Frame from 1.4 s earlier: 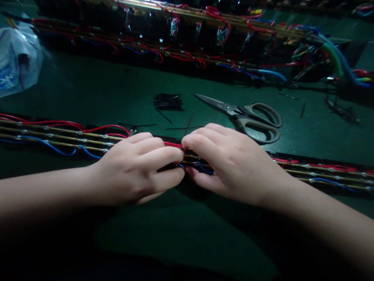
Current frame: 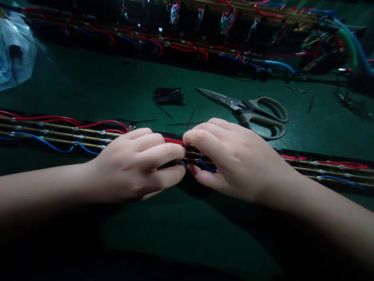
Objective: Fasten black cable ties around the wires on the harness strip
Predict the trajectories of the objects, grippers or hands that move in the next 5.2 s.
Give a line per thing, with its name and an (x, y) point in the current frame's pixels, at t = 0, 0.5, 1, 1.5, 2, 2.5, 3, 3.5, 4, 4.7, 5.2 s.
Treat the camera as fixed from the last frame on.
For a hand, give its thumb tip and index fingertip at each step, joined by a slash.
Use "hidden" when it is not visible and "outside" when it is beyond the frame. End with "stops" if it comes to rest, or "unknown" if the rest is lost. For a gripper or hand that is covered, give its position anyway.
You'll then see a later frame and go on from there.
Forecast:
harness strip with brass rods and red and blue wires: (191, 155) (191, 155) (191, 155) (191, 155) (191, 155) (191, 155) (191, 154) (191, 156) (190, 153) (192, 155) (199, 151)
left hand: (173, 168)/(182, 169) (174, 171)/(182, 169) (173, 169)/(182, 169) (174, 169)/(183, 169) (171, 169)/(178, 168) (173, 170)/(180, 168) (181, 168)/(172, 169) (174, 167)/(179, 169) (166, 165)/(178, 166) (170, 157)/(167, 137) (145, 113)/(144, 115)
right hand: (191, 159)/(184, 148) (190, 159)/(183, 147) (190, 159)/(183, 146) (190, 159)/(182, 147) (190, 159)/(181, 146) (191, 158)/(181, 147) (191, 158)/(177, 142) (191, 159)/(179, 146) (190, 159)/(183, 146) (194, 158)/(189, 147) (207, 159)/(212, 151)

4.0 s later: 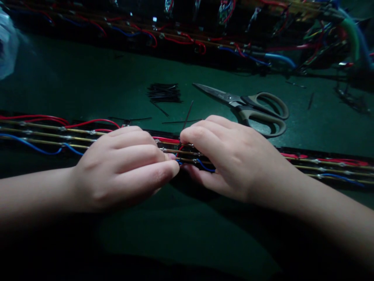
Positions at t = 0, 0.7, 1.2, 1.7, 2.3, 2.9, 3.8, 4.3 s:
harness strip with brass rods and red and blue wires: (187, 153) (189, 155) (197, 151) (193, 149) (191, 148) (191, 150) (190, 153) (182, 148)
black cable tie: (131, 119) (131, 119) (131, 119) (131, 119) (128, 104) (171, 155) (171, 163) (167, 176)
left hand: (162, 166)/(174, 167) (166, 157)/(163, 136) (138, 111)/(138, 112) (139, 117)/(137, 117) (137, 107)/(135, 112) (164, 158)/(168, 158) (166, 168)/(170, 169) (166, 176)/(173, 171)
right hand: (187, 159)/(180, 145) (192, 158)/(186, 147) (205, 159)/(210, 151) (195, 142)/(203, 150) (194, 142)/(202, 151) (186, 160)/(179, 158) (187, 156)/(179, 162) (180, 168)/(175, 161)

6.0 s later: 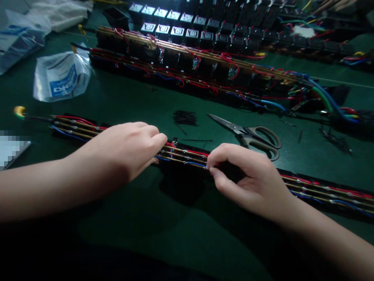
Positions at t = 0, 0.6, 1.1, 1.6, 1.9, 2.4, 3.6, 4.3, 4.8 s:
harness strip with brass rods and red and blue wires: (202, 160) (212, 175) (212, 173) (209, 173) stops
black cable tie: (208, 169) (218, 167) (218, 169) (215, 166) (214, 167) (214, 164) (211, 172) (208, 174) (194, 172)
left hand: (155, 152)/(159, 146) (174, 174)/(181, 165) (173, 174)/(176, 165) (174, 179)/(187, 152) (174, 176)/(184, 156) (173, 177)/(183, 157) (168, 177)/(183, 159) (168, 177)/(183, 159) (191, 183)/(185, 160)
right hand: (214, 167)/(210, 174) (221, 160)/(218, 169) (221, 163)/(223, 169) (220, 158)/(222, 163) (217, 162)/(218, 166) (217, 161)/(221, 162) (216, 168)/(214, 173) (212, 171)/(212, 179) (204, 176)/(204, 189)

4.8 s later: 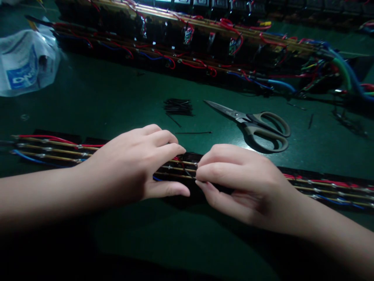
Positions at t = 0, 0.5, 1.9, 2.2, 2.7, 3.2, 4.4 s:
black cable tie: (189, 173) (185, 174) (183, 167) (181, 164) (187, 168) (190, 165) (191, 166)
left hand: (186, 185)/(180, 157) (177, 156)/(171, 162) (169, 150)/(176, 154) (167, 151)/(175, 153) (176, 160)/(182, 163) (178, 160)/(184, 165) (175, 159)/(183, 165)
right hand: (201, 178)/(201, 193) (199, 177)/(200, 193) (193, 185)/(188, 186) (194, 176)/(188, 179) (198, 178)/(188, 182) (199, 175)/(190, 181) (196, 172)/(192, 177)

